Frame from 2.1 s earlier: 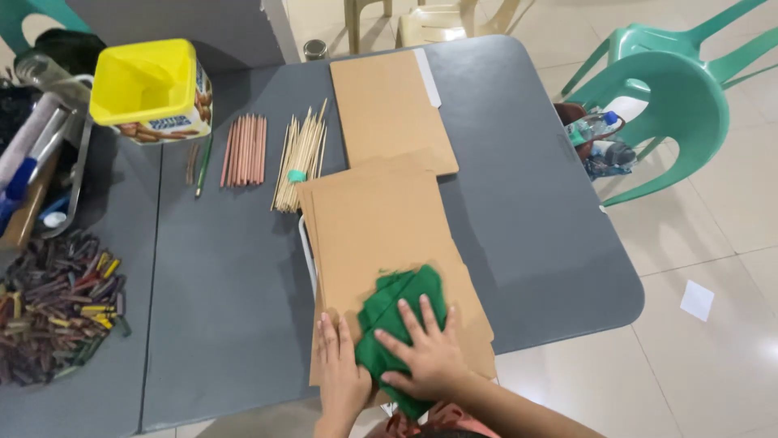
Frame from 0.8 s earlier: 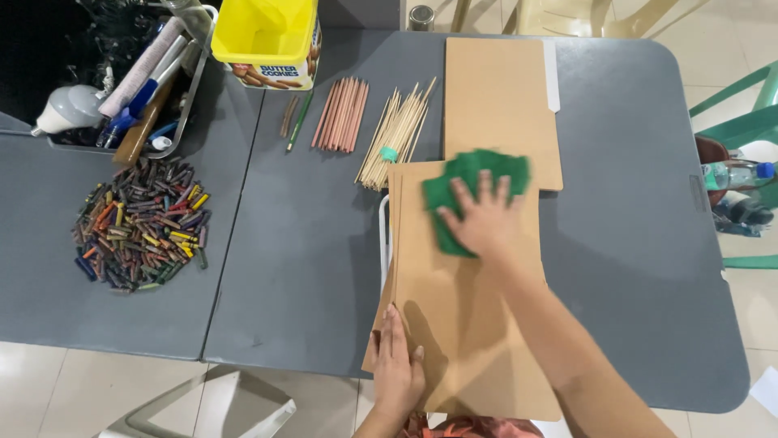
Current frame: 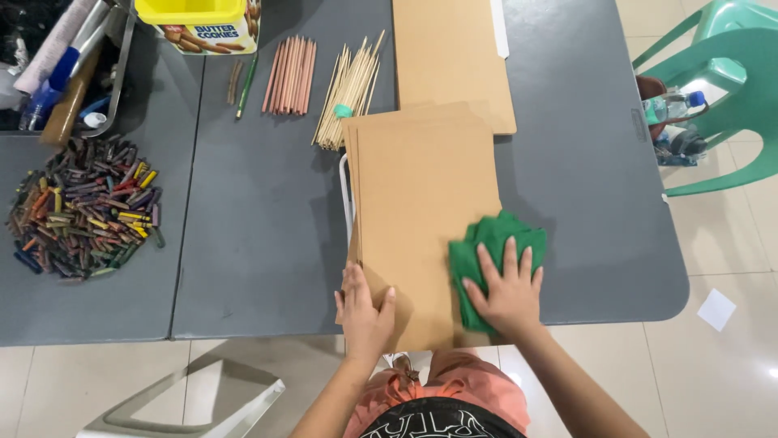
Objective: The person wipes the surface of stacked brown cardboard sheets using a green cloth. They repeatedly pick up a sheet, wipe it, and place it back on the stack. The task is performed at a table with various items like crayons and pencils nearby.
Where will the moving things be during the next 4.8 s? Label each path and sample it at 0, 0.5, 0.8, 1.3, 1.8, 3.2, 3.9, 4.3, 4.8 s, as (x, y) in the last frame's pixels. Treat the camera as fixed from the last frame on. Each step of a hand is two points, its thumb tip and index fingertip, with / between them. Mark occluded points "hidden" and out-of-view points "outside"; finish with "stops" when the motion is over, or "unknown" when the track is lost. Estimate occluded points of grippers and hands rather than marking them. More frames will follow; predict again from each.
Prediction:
green cloth: (496, 268) (442, 255) (486, 230) (542, 223) (529, 209) (461, 152) (447, 251) (438, 281) (463, 215)
brown folder with white tab: (428, 231) (435, 238) (438, 248) (473, 244) (426, 215) (433, 251) (424, 242) (381, 225) (263, 160)
left hand: (390, 291)/(355, 264) (375, 290)/(349, 263) (375, 285)/(361, 252) (387, 255)/(398, 246) (349, 177)/(350, 189) (360, 211)/(348, 190) (355, 202)/(341, 184) (310, 198)/(297, 184) (178, 195)/(153, 171)
right hand: (459, 287)/(473, 248) (412, 285)/(417, 247) (488, 232)/(496, 208) (551, 212)/(544, 196) (538, 194)/(531, 186) (423, 161)/(445, 129) (417, 275)/(432, 233) (420, 317)/(423, 274) (437, 220)/(449, 200)

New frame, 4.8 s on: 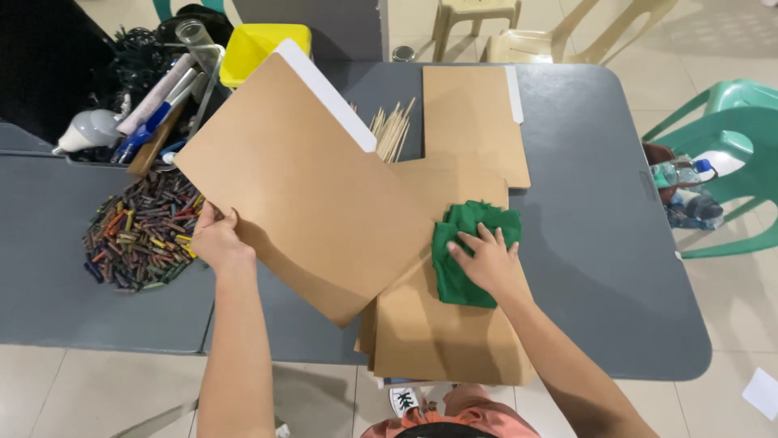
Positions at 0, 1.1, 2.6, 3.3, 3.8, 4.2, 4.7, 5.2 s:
green cloth: (474, 252) (448, 277) (448, 277) (439, 313) (400, 235) (452, 261) (508, 312) (516, 309)
brown folder with white tab: (306, 185) (470, 111) (474, 121) stops
left hand: (233, 208)/(217, 187) (424, 120)/(408, 105) (437, 145)/(427, 136) (390, 279)/(365, 257) (384, 285)/(372, 258) (386, 276)/(366, 256) (374, 270)/(367, 255) (374, 274)/(390, 266)
right hand: (450, 249)/(461, 233) (517, 152)/(520, 148) (515, 167)/(519, 163) (420, 331)/(421, 285) (380, 244)/(390, 208) (420, 273)/(435, 236) (498, 311)/(507, 284) (524, 304)/(525, 285)

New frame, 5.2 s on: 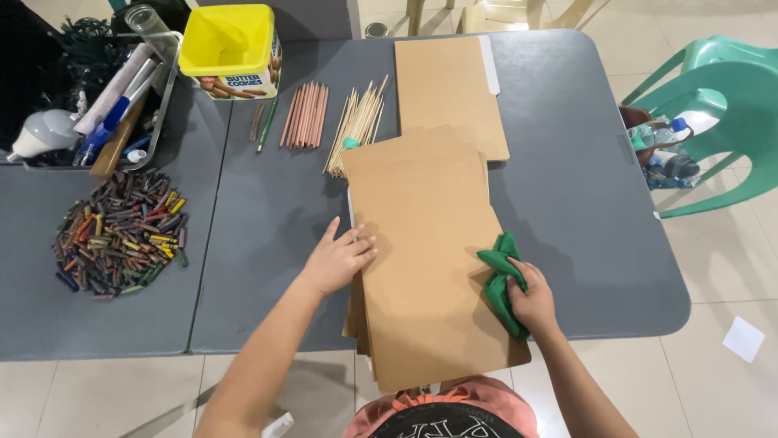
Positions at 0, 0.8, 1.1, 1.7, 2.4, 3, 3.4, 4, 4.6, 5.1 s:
green cloth: (504, 282) (539, 247) (526, 198) (492, 234) (434, 167) (451, 174) (422, 285) (433, 289) (435, 265) (435, 265)
brown folder with white tab: (435, 274) (483, 192) (425, 214) (433, 241) (439, 242) (432, 240) (436, 234) (398, 216) (340, 92) (428, 36)
left hand: (357, 260)/(373, 250) (352, 194)/(350, 186) (362, 222)/(362, 220) (379, 272)/(367, 236) (378, 272)/(365, 239) (375, 271)/(362, 239) (376, 270)/(363, 237) (336, 253)/(324, 222) (268, 206)/(239, 181) (350, 112)/(344, 90)
right hand: (510, 277)/(510, 258) (556, 216)/(544, 200) (538, 199)/(534, 178) (456, 249)/(468, 220) (399, 171)/(414, 145) (418, 180)/(431, 152) (401, 307)/(398, 268) (413, 316)/(415, 277) (433, 176)/(431, 156) (486, 111)/(489, 93)

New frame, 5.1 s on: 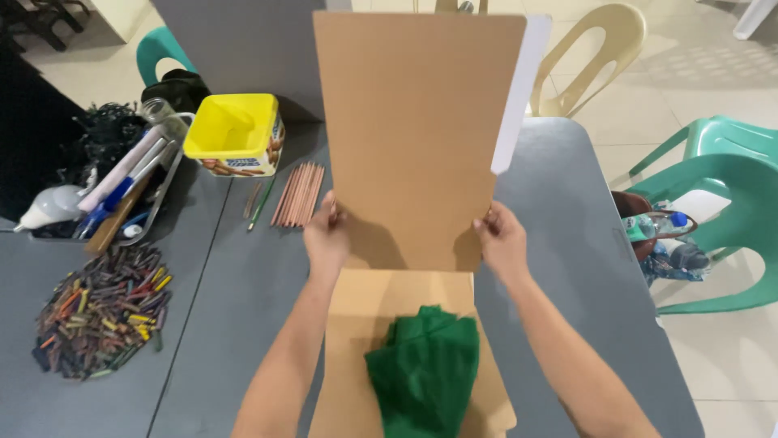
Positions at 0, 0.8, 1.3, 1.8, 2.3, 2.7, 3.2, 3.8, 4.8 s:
green cloth: (425, 371) (425, 371) (425, 371) (425, 371) (429, 375) (438, 343) (409, 290) (463, 411) (539, 378)
brown folder with white tab: (419, 146) (442, 183) (446, 191) (444, 193) (445, 183) stops
brown folder with white tab: (413, 389) (413, 389) (413, 389) (413, 389) (413, 389) (413, 389) (433, 350) (425, 360) (429, 346)
left hand: (339, 216)/(335, 196) (386, 203)/(386, 202) (393, 210)/(391, 211) (392, 212)/(388, 212) (345, 268)/(329, 249) (357, 374)/(326, 347) (359, 374)/(322, 343) (354, 366)/(347, 341) (322, 337)/(325, 332)
right hand: (477, 221)/(479, 203) (488, 202)/(490, 195) (487, 217)/(495, 219) (484, 221)/(489, 216) (443, 331)/(454, 288) (402, 372)/(412, 324) (372, 316)/(386, 279) outside/(433, 401) (558, 391)/(535, 354)

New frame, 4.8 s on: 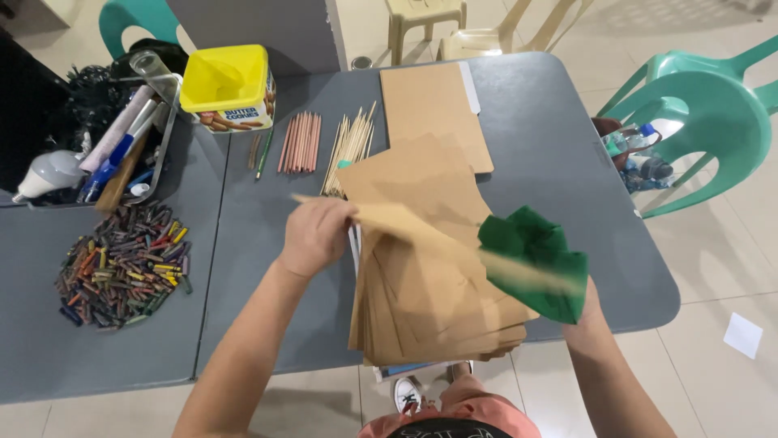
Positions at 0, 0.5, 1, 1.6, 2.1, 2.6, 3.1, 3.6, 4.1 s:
green cloth: (535, 262) (488, 233) (472, 244) (448, 194) (421, 163) (425, 270) (481, 255) (474, 283) (455, 287)
brown folder with white tab: (438, 243) (418, 236) (425, 240) (431, 232) (425, 238) (427, 227) (415, 242) (387, 267) (313, 162)
left hand: (349, 219)/(353, 210) (358, 248)/(360, 243) (369, 269)/(357, 247) (372, 269)/(358, 249) (371, 271)/(362, 249) (368, 268)/(362, 246) (364, 269)/(361, 249) (333, 287)/(326, 269) (259, 226)/(243, 202)
right hand: (555, 248)/(533, 224) (503, 239)/(497, 213) (443, 253)/(454, 225) (411, 201)/(423, 175) (391, 165)/(399, 142) (406, 281)/(405, 245) (469, 250)/(487, 228) (453, 298)/(461, 269) (425, 205)/(430, 181)

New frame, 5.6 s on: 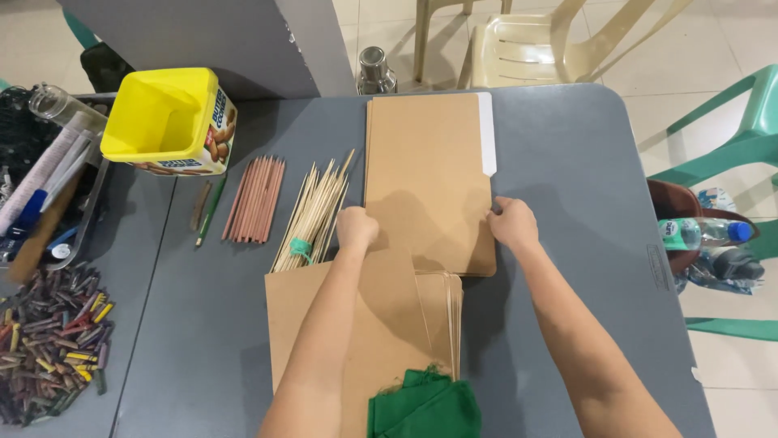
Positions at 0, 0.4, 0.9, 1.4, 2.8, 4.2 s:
green cloth: (425, 408) (425, 408) (425, 408) (428, 433) (405, 418) (533, 379)
brown folder with white tab: (430, 183) (430, 182) (430, 183) (419, 193) stops
brown folder with white tab: (359, 359) (359, 359) (359, 359) (359, 359) (402, 343) (396, 351)
left hand: (367, 219)/(365, 217) (369, 221)/(366, 222) (373, 220)/(369, 220) (306, 423)/(271, 393) (299, 417)/(284, 388) outside
right hand: (486, 212)/(498, 198) (480, 216)/(484, 212) (486, 219)/(497, 203) outside/(398, 426) outside/(363, 424) (519, 420)/(514, 393)

